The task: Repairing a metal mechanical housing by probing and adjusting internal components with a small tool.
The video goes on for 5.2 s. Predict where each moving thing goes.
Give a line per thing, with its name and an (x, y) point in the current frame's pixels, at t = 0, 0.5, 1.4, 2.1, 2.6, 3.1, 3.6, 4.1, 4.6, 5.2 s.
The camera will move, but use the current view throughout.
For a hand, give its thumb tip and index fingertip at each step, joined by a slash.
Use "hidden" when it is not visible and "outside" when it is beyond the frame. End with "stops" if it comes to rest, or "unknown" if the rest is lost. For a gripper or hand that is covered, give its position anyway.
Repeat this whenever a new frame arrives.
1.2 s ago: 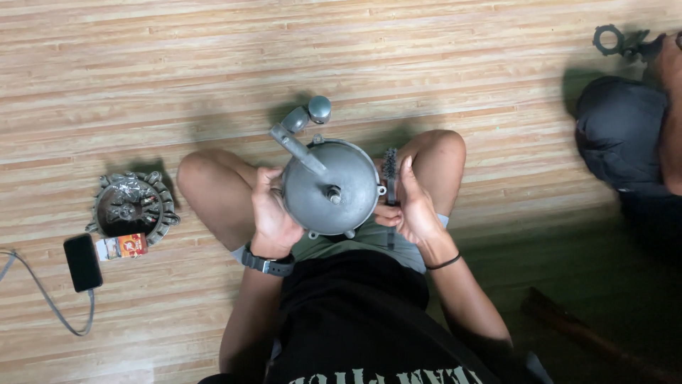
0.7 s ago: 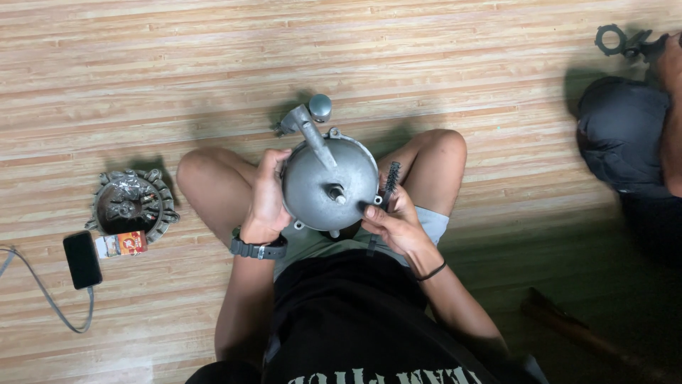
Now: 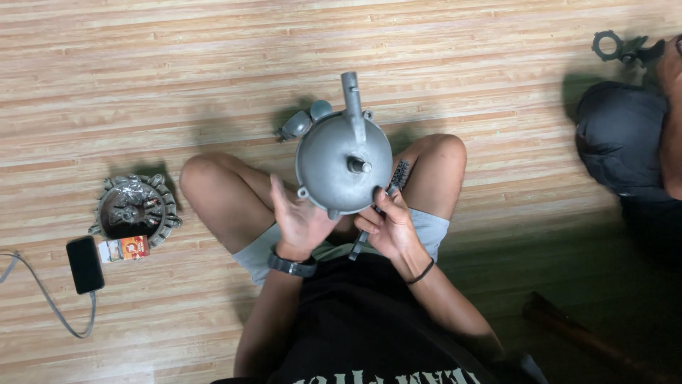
round grey metal housing with shaft and tube: (343, 164) (335, 157) (302, 155) (328, 167) (329, 169) (337, 169) (330, 170) (332, 168) stops
small black brush: (379, 209) (379, 216) (357, 249) (414, 186) (414, 175) (384, 201) (406, 185) (391, 194) (388, 198) (356, 192)
left hand: (269, 178)/(325, 156) (278, 179)/(316, 146) (240, 181)/(287, 133) (264, 186)/(312, 152) (265, 188)/(317, 154) (272, 181)/(327, 149) (265, 194)/(318, 155) (272, 195)/(319, 158) (268, 196)/(313, 156) (269, 189)/(315, 152)
right hand: (379, 192)/(379, 191) (359, 204)/(359, 206) (377, 260)/(356, 247) (425, 187)/(437, 182) (411, 178)/(442, 168) (386, 204)/(409, 193) (405, 189)/(429, 182) (392, 193)/(418, 188) (395, 201)/(416, 201) (368, 208)/(372, 201)

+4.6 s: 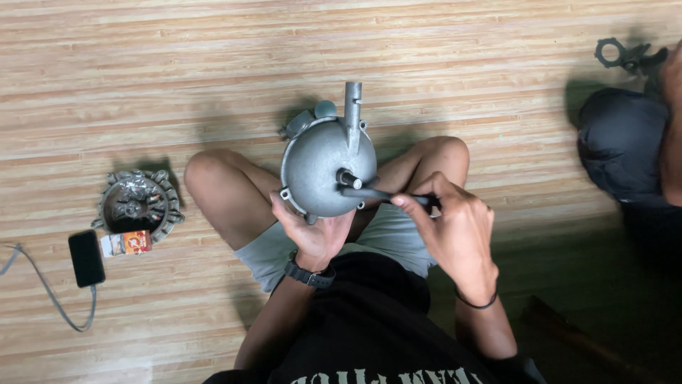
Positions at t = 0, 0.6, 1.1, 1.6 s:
round grey metal housing with shaft and tube: (329, 167) (329, 164) (317, 162) (316, 160)
small black brush: (390, 197) (358, 191) (367, 204) (376, 206)
left hand: (270, 195)/(315, 155) (272, 187)/(317, 151) (258, 182)/(303, 144) (257, 184)/(307, 145)
right hand: (397, 200)/(418, 200) (371, 207)/(374, 200) (380, 218)/(376, 207) (390, 218)/(384, 209)

